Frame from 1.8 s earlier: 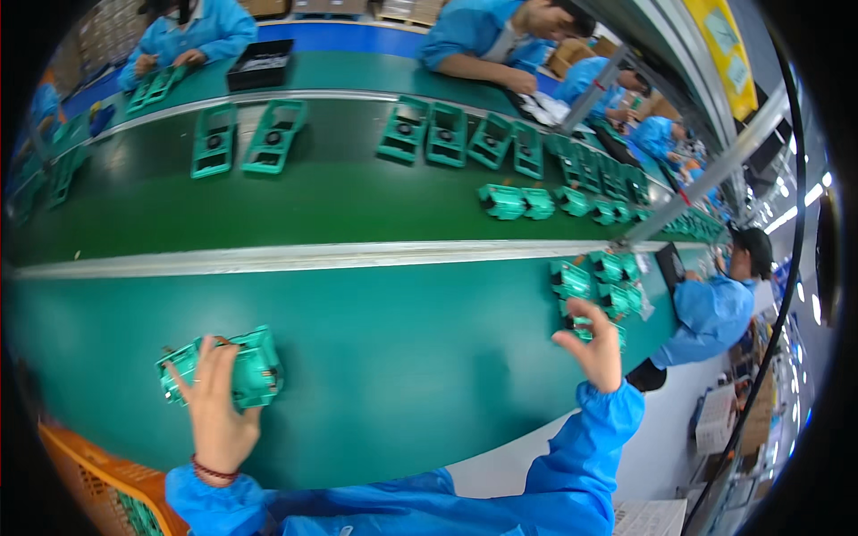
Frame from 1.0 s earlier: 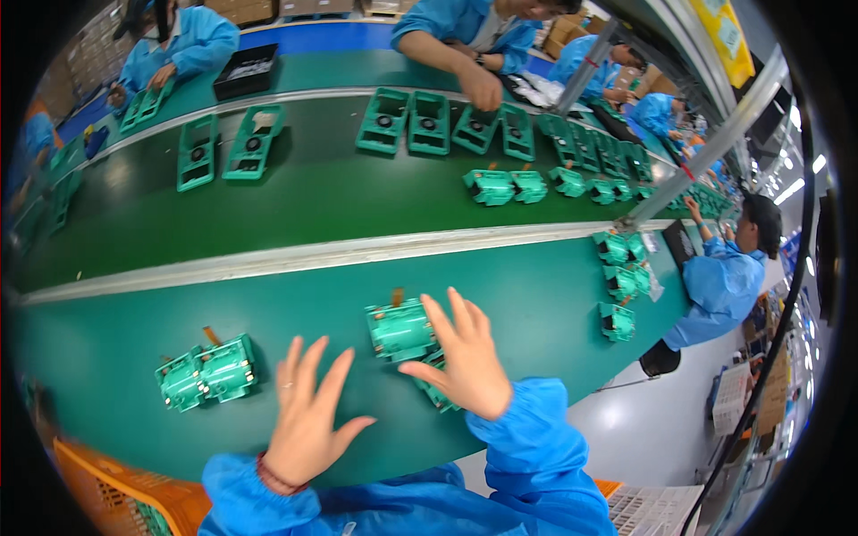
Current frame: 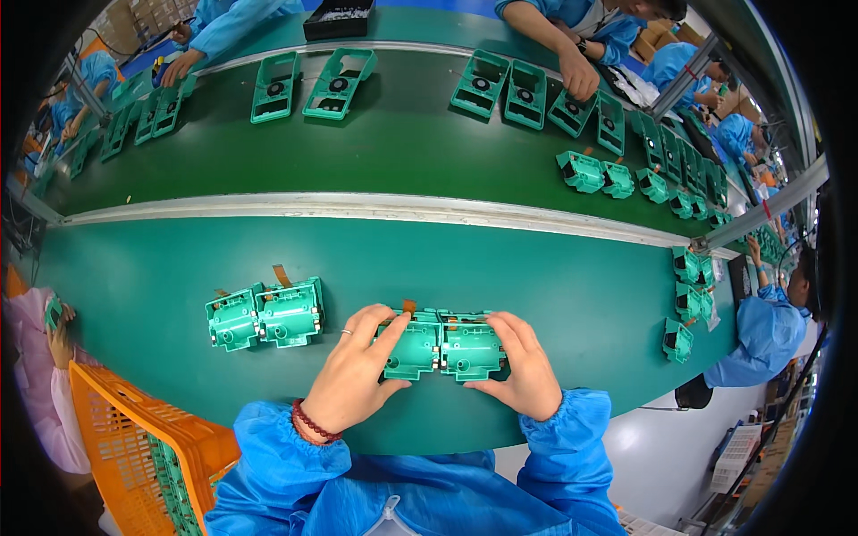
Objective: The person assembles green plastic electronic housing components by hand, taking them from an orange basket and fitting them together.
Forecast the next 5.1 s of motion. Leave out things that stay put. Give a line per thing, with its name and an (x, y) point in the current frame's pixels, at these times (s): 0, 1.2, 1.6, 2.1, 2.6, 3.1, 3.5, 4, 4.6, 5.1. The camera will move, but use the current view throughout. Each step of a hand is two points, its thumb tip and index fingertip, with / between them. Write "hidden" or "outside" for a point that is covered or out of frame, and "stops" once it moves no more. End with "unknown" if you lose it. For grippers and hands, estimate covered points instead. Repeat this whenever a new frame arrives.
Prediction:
green plastic housing: (233, 319) (233, 319) (233, 319) (233, 319) (229, 329) (58, 360) outside outside outside outside
green plastic housing: (291, 312) (291, 312) (291, 312) (291, 312) (267, 342) (59, 376) outside outside outside outside
green plastic housing: (410, 347) (431, 392) (446, 407) (422, 330) (358, 303) (98, 299) (172, 520) (209, 525) (216, 524) (217, 521)
green plastic housing: (472, 348) (457, 335) (463, 349) (475, 331) (392, 301) (79, 336) (166, 496) (205, 501) (212, 499) (215, 498)
left hand: (402, 385)/(407, 318) (422, 402)/(431, 334) (432, 421)/(450, 350) (436, 360)/(435, 299) (299, 343)/(288, 282) (75, 369)/(66, 347) outside outside outside outside
right hand: (475, 380)/(490, 319) (517, 432)/(562, 323) (514, 430)/(540, 348) (461, 368)/(469, 298) (416, 318)/(394, 261) (128, 312)/(80, 274) (189, 510)/(165, 495) (226, 519)/(205, 508) (230, 516)/(209, 506) (230, 513)/(210, 505)

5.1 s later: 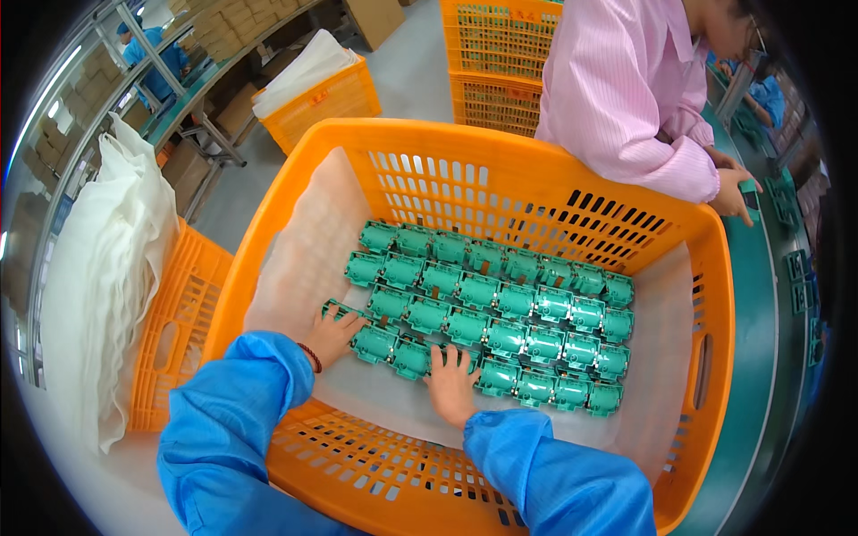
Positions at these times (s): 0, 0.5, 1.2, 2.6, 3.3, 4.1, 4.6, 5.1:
green plastic housing: hidden hidden hidden hidden outside outside (702, 514) (354, 308)

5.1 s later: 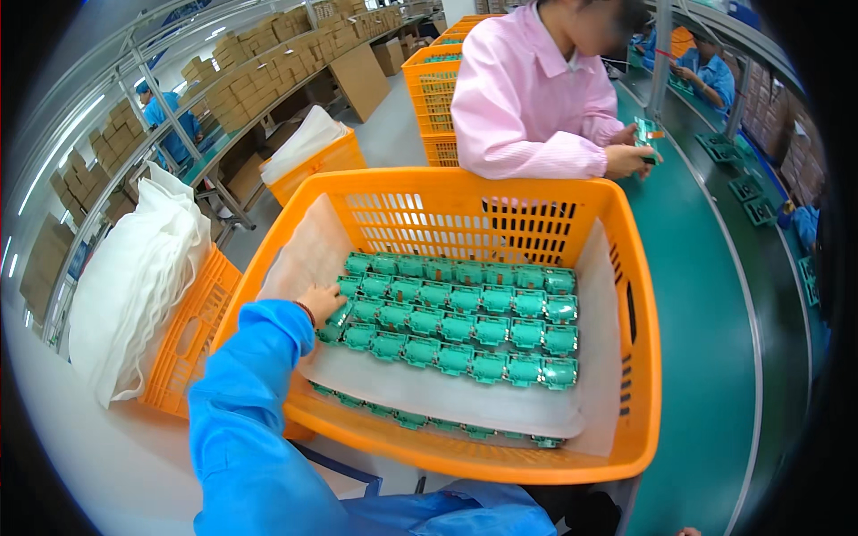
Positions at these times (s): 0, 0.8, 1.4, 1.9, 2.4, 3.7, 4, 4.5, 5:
green plastic housing: (338, 308) (344, 289) (339, 312) (340, 312) (341, 312) hidden hidden hidden hidden
left hand: (323, 322)/(343, 301) (336, 298)/(342, 281) (331, 317)/(342, 304) (327, 323)/(345, 301) (331, 321)/(351, 301) (607, 193)/(627, 171) (750, 421)/(781, 401) unknown
right hand: (679, 535)/(684, 530) (673, 521)/(674, 518) (672, 521)/(673, 519) (670, 520)/(671, 519) (669, 518)/(672, 515) (705, 505)/(724, 493) unknown

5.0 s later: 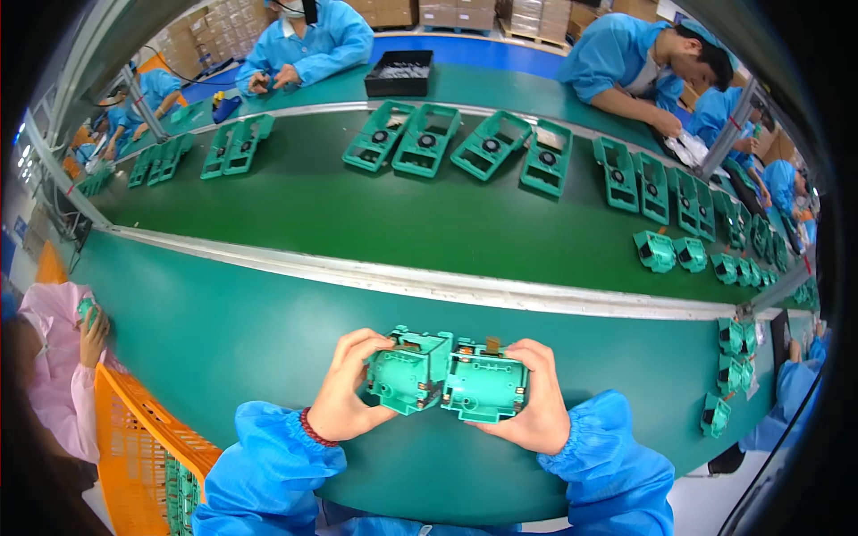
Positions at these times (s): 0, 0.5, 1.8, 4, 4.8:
green plastic housing: (406, 373) (404, 383) (425, 388) hidden (230, 370)
green plastic housing: (484, 383) (478, 394) (489, 394) hidden (285, 341)
green plastic housing: (715, 415) (715, 415) (715, 415) (668, 409) (491, 396)
left hand: (403, 408)/(391, 343) (393, 411)/(386, 362) (459, 444)/(454, 369) unknown
right hand: (473, 416)/(507, 353) (480, 427)/(505, 374) (490, 439)/(523, 352) (640, 432)/(692, 393) (500, 429)/(520, 369)

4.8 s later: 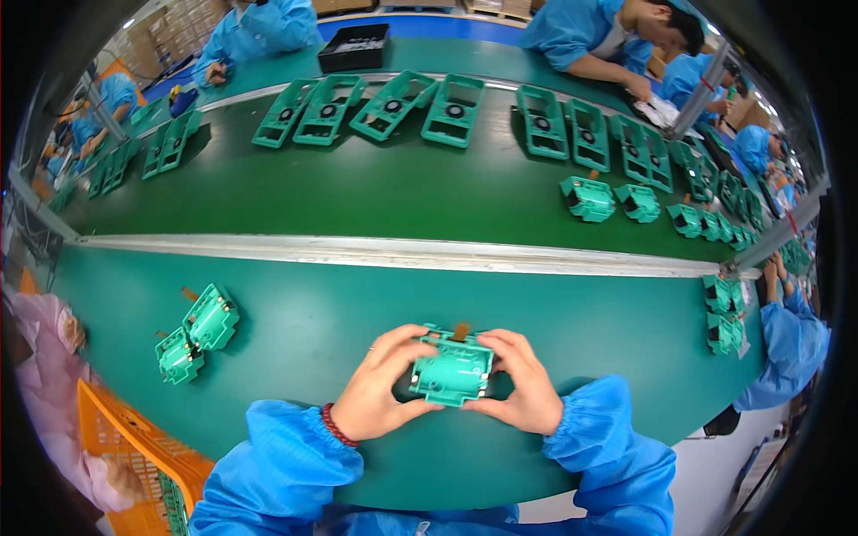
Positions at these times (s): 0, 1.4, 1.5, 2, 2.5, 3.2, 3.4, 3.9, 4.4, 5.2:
green plastic housing: (452, 368) (487, 371) (488, 374) (500, 380) (500, 363) (299, 328) (287, 334) stops
green plastic housing: (587, 198) (587, 198) (587, 198) (587, 198) (587, 198) (587, 198) (587, 196) (514, 351) (506, 350) (512, 368)
left hand: (436, 405)/(432, 335) (460, 396)/(451, 379) (460, 396)/(452, 383) (468, 404)/(458, 371) (426, 394)/(462, 339) (249, 339)/(249, 289) (233, 349)/(231, 294) (480, 398)/(459, 299) (468, 400)/(453, 321) (515, 415)/(502, 345)
right hand: (468, 405)/(482, 337) (517, 402)/(493, 355) (516, 405)/(495, 356) (520, 405)/(504, 377) (557, 366)/(551, 352) (558, 214)/(585, 161) (556, 225)/(571, 164) (497, 386)/(515, 296) (545, 355)/(517, 308) (526, 399)/(520, 352)

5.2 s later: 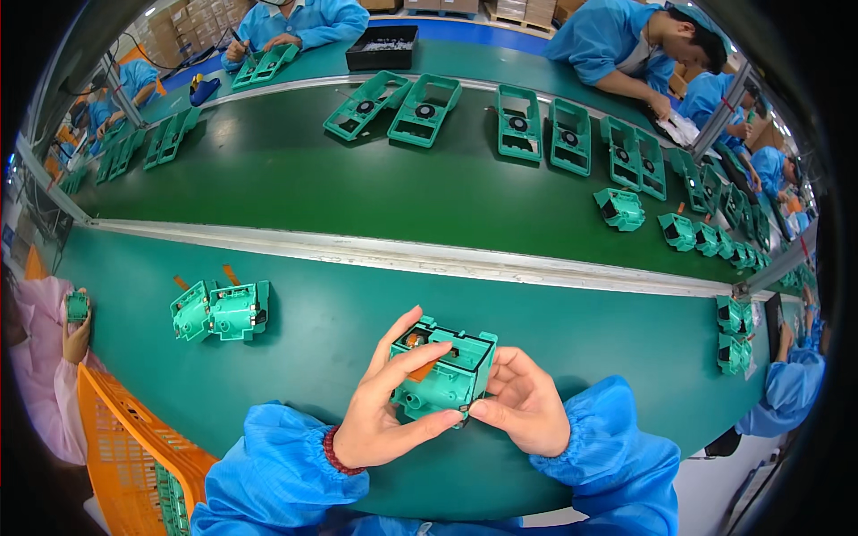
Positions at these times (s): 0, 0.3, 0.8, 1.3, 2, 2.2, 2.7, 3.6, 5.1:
green plastic housing: (442, 371) (448, 374) (457, 377) (466, 382) (485, 388) (492, 386) (502, 387) (540, 384) (547, 378)
left hand: (458, 424)/(448, 348) (462, 419)/(456, 359) (473, 415)/(468, 361) (485, 413)/(475, 367) (495, 417)/(493, 373) (499, 416)/(498, 373) (512, 419)/(505, 381) (522, 412)/(492, 366) (476, 414)/(538, 344)
right hand: (473, 408)/(473, 358) (476, 413)/(476, 363) (487, 411)/(487, 354) (497, 411)/(492, 355) (509, 415)/(506, 357) (514, 415)/(511, 355) (517, 418)/(521, 353) (541, 413)/(544, 345) unknown

